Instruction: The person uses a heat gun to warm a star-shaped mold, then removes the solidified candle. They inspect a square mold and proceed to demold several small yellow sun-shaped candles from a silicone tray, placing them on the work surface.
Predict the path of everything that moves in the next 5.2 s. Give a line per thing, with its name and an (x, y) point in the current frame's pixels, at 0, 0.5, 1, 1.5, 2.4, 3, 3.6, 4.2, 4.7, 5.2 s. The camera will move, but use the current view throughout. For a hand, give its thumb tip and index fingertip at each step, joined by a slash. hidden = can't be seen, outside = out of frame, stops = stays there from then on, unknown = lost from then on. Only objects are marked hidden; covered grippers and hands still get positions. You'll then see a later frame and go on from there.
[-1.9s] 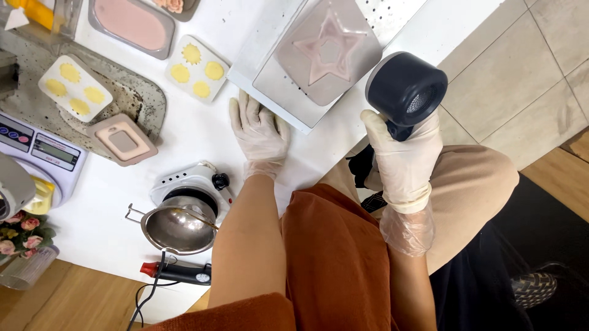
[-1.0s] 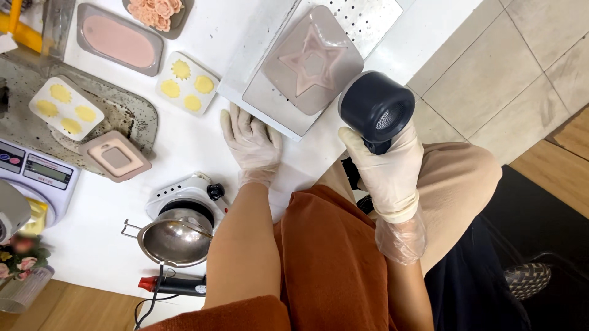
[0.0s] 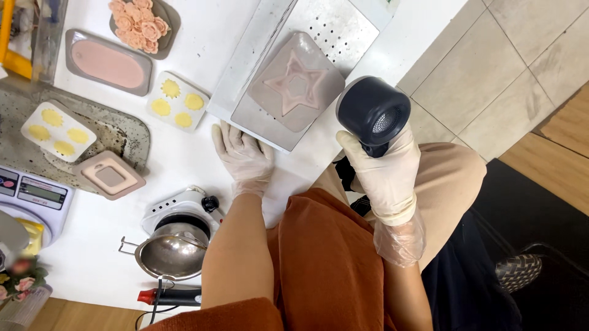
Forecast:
dark handheld fan: (373, 118) (396, 121) (414, 132) (416, 172) (376, 185) (470, 130) (441, 129) (391, 161) (368, 199) (421, 192)
left hand: (262, 135)/(249, 119) (267, 146)/(252, 131) (266, 156)/(257, 148) (260, 155)/(252, 155) (260, 157)/(245, 148) (310, 186)/(300, 185) (250, 202)/(236, 201) (170, 162)/(114, 178) (141, 164)/(97, 175) (144, 203)/(124, 207)
right hand: (343, 133)/(359, 111) (352, 138)/(379, 98) (364, 144)/(380, 111) (370, 164)/(377, 141) (356, 169)/(358, 113) (436, 129)/(411, 91) (416, 127)/(392, 90) (374, 140)/(379, 111) (357, 164)/(372, 144) (386, 157)/(389, 122)

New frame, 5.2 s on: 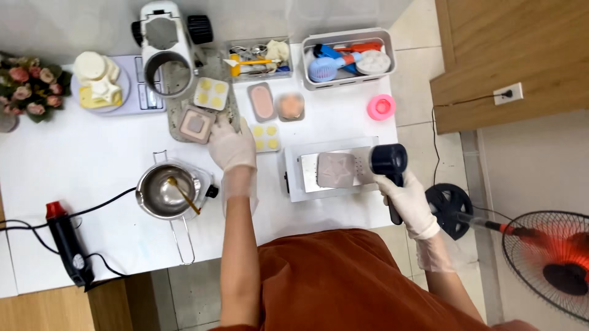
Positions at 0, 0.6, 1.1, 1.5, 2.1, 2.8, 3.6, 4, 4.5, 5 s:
dark handheld fan: (391, 171) (391, 180) (407, 184) (414, 180) (412, 176) (372, 57) (359, 46) stops
gray star silicone mold: (336, 170) (336, 170) (336, 170) (336, 170) (336, 170) (336, 170) (336, 170) (353, 168) (342, 113) (340, 113)
left hand: (244, 120)/(225, 115) (319, 179)/(311, 166) (337, 193)/(327, 179) (336, 199)/(325, 182) (333, 204)/(322, 190) (318, 200)/(306, 188) (320, 203)/(301, 193) (334, 215)/(315, 205) (319, 236)/(301, 229) (308, 223)/(291, 217)
right hand: (374, 177)/(381, 170) (388, 180)/(356, 171) (404, 190)/(370, 169) (409, 188)/(378, 166) (406, 184)/(379, 165) (380, 74)/(379, 57) (364, 177)/(369, 127) (361, 192)/(359, 139) (347, 135)/(346, 90) (398, 136)/(409, 113)

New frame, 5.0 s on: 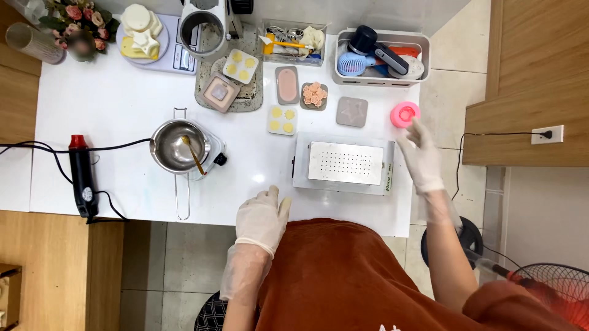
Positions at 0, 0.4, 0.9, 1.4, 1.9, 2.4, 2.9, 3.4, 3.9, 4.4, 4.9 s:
gray square silicone mold: (219, 92) (219, 92) (216, 84) (215, 90) (231, 99) (307, 134) (327, 100) (330, 132) (328, 127) (323, 133) (325, 137)
pink square wax frame: (219, 92) (219, 92) hidden hidden hidden (306, 131) (321, 91) (326, 116) (324, 115) (319, 124) (321, 129)
left hand: (288, 200)/(274, 193) (267, 111)/(226, 87) (243, 101)/(208, 72) (241, 102)/(201, 76) (254, 103)/(207, 99) (330, 161)/(275, 106) outside/(390, 240) (310, 138)/(303, 115) (301, 121)/(307, 125) (287, 105)/(304, 111) (284, 106)/(308, 108)
right hand: (399, 140)/(415, 119) (408, 168)/(420, 154) (417, 175)/(432, 161) (406, 162)/(416, 149) (385, 139)/(390, 119) (334, 121)/(314, 103) (369, 76)/(353, 43) (370, 98)/(355, 67) (352, 102)/(361, 68) (354, 108)/(338, 104) (365, 110)/(335, 99)

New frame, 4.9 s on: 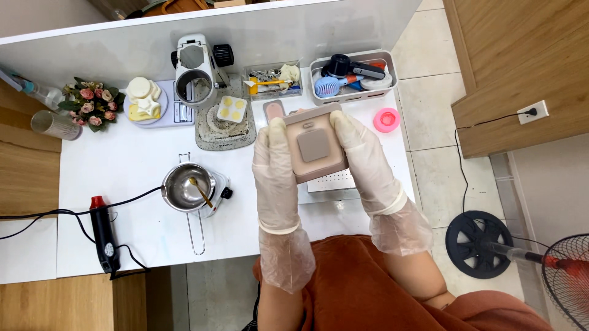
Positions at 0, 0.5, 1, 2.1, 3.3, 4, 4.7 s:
gray square silicone mold: (314, 143) (319, 149) (323, 159) (323, 158) (307, 145) stops
pink square wax frame: (314, 144) (319, 149) (323, 157) (322, 155) (307, 146) (306, 151) (308, 144)
left hand: (275, 126)/(296, 125) (286, 121)/(306, 120) (283, 124)/(304, 117) (282, 126)/(305, 115) (279, 129)/(294, 122) (261, 129)/(285, 117) (267, 128)/(290, 118)
right hand: (343, 115)/(318, 114) (341, 113)/(328, 116) (344, 114)/(326, 117) (337, 111)/(316, 124) (322, 116)/(314, 121) (335, 112)/(314, 122) (332, 112)/(311, 117)

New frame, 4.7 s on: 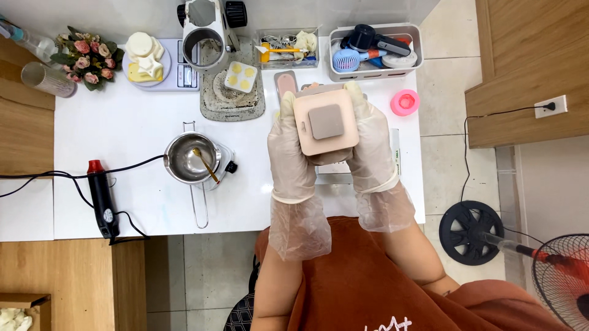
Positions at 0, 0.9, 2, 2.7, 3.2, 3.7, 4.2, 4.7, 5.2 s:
gray square silicone mold: (326, 126) (323, 127) (329, 122) (307, 120) (315, 136) (320, 141) (334, 138) (352, 145) (352, 153)
pink square wax frame: (326, 121) (323, 123) (331, 119) (315, 127) (347, 102) (385, 130) (397, 134) (390, 139) (358, 147)
left hand: (283, 100)/(308, 90) (285, 102)/(308, 88) (295, 98)/(306, 92) (278, 110)/(305, 102) (285, 119)/(295, 109) (304, 139)/(304, 132) (328, 142)/(324, 134) (343, 155)/(355, 138) (356, 182)/(339, 131)
right hand: (358, 87)/(332, 90) (347, 91)/(335, 66) (338, 94)/(328, 67) (322, 130)/(308, 117) (360, 109)/(346, 100) (393, 136)/(378, 130) (408, 141)/(392, 135) (402, 142)/(387, 138) (366, 152)/(362, 142)

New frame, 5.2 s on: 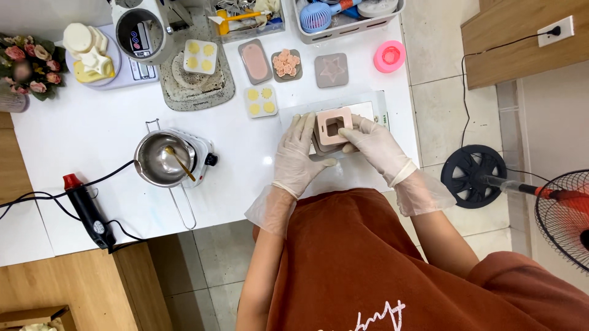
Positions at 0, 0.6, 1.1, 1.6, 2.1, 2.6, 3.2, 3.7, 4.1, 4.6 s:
gray square silicone mold: (329, 134) (328, 135) (329, 133) (329, 133) (328, 135) (330, 131) (327, 132) (320, 134) (320, 137) (314, 138)
pink square wax frame: (335, 126) (331, 133) (331, 131) (331, 131) (329, 134) (330, 131) (327, 131) (319, 135) (319, 138) (314, 139)
left hand: (336, 165)/(311, 112) (338, 156)/(314, 115) (339, 156)/(314, 114) (335, 158)/(317, 114) (337, 161)/(315, 117) (335, 160)/(312, 120) (329, 153)/(312, 127) (325, 150)/(311, 132) (327, 153)/(306, 135) (273, 131)/(254, 108)
right hand: (344, 131)/(339, 119) (337, 144)/(347, 111) (344, 148)/(343, 108) (341, 152)/(343, 104) (341, 149)/(339, 109) (345, 142)/(346, 107) (344, 158)/(349, 121) (338, 147)/(341, 116) (341, 151)/(343, 117) (362, 152)/(371, 126)

